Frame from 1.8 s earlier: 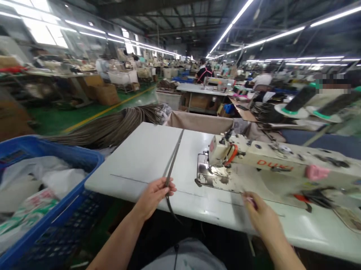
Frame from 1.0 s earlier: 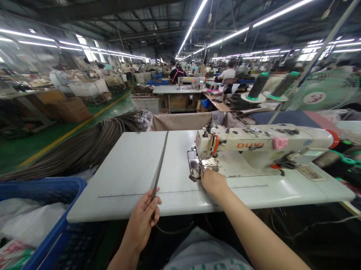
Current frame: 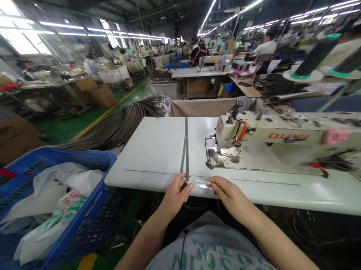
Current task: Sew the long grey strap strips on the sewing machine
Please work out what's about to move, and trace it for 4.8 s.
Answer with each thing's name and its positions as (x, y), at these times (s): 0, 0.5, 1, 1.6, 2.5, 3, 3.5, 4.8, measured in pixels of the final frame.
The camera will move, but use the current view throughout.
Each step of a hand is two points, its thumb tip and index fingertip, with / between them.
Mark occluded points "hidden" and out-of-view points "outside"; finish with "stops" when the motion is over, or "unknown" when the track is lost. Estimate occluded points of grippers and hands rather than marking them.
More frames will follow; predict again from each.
long grey strap strip: (187, 164) (189, 166) (189, 165) (187, 167) (188, 167) (191, 167) (195, 167) (218, 160)
pink thread snips: (205, 184) (198, 183) (197, 181) (201, 182) (203, 181) (199, 183) (252, 170) (266, 171)
left hand: (193, 183)/(190, 177) (195, 186)/(193, 178) (196, 186)/(194, 178) (191, 182)/(192, 177) (191, 181)/(192, 173) (195, 182)/(195, 174) (198, 182)/(200, 173) (214, 177)/(214, 161)
right hand: (211, 183)/(209, 189) (200, 186)/(201, 188) (200, 182)/(201, 184) (195, 184)/(191, 184) (200, 182)/(201, 185) (202, 183)/(206, 188) (249, 173)/(253, 169) (229, 181)/(225, 169)

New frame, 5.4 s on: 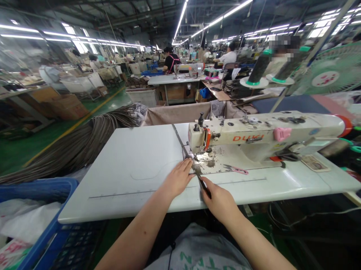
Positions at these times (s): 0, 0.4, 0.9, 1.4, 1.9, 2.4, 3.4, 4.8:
left hand: (194, 174)/(195, 161) (193, 175)/(194, 163) (192, 174)/(192, 162) (193, 175)/(195, 166) (194, 173)/(198, 163) (193, 172)/(197, 164) (193, 172)/(197, 163) (187, 163)/(187, 158)

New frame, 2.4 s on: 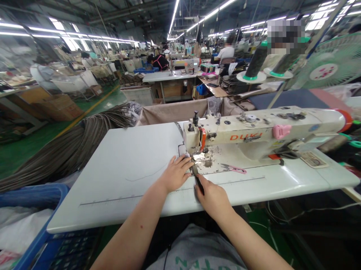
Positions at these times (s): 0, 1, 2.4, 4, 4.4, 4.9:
long grey strap strip: (195, 170) (194, 169) (194, 167) (198, 171) (194, 167) (185, 151)
left hand: (189, 173)/(194, 164) (190, 173)/(194, 163) (183, 163)/(184, 158) unknown
right hand: (198, 185)/(197, 174) (202, 189)/(198, 176) (203, 191)/(198, 174) (205, 201)/(202, 185) (203, 198)/(200, 184) (199, 182)/(198, 172)

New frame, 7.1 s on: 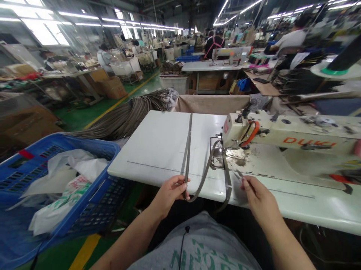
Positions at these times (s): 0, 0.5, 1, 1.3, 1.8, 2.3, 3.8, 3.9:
long grey strap strip: (206, 173) (205, 177) (205, 175) (206, 173) (206, 175) (206, 175) (199, 175) (199, 169)
pink thread snips: (240, 178) (197, 185) (194, 184) (197, 184) (193, 189) (189, 192) (208, 184) (213, 184)
left hand: (189, 183)/(189, 181) (190, 189)/(192, 184) (190, 191)/(192, 187) (189, 190)/(185, 185) (184, 188)/(184, 182) (184, 191)/(181, 186) (190, 196)/(190, 186) (189, 191)/(186, 179)
right hand: (242, 181)/(239, 181) (199, 184)/(201, 195) (197, 185)/(200, 193) (200, 182)/(201, 190) (193, 191)/(196, 199) (192, 194)/(195, 201) (209, 185)/(210, 191) (215, 186)/(216, 193)

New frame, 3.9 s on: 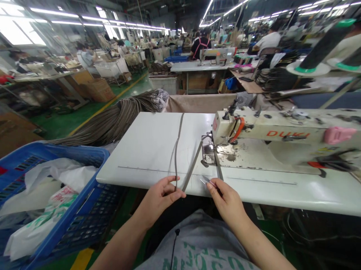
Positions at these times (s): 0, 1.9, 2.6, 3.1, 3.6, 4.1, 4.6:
long grey strap strip: (192, 168) (222, 179) (222, 179) (222, 179) (226, 189) (225, 185) (224, 182)
pink thread snips: (207, 181) hidden (295, 126) (288, 147) stops
right hand: (208, 183)/(209, 190) (289, 118)/(298, 106) (299, 126)/(297, 122) (220, 211)/(217, 202) (233, 229)/(231, 248) (230, 216)/(225, 227) (230, 213)/(226, 228)

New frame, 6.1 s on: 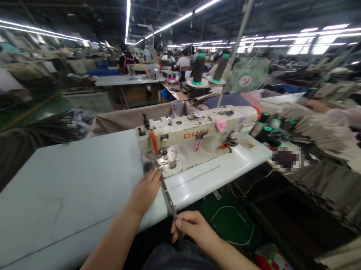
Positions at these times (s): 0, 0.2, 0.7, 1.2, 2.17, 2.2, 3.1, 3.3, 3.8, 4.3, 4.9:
right hand: (174, 220)/(171, 234) (173, 222)/(172, 236) (173, 223)/(172, 238) (173, 228)/(174, 250) (173, 226)/(174, 246) (173, 226)/(174, 247) (173, 227)/(175, 248) (174, 228)/(176, 249) (175, 233)/(176, 248) (166, 235)/(168, 231) (165, 229)/(167, 240)

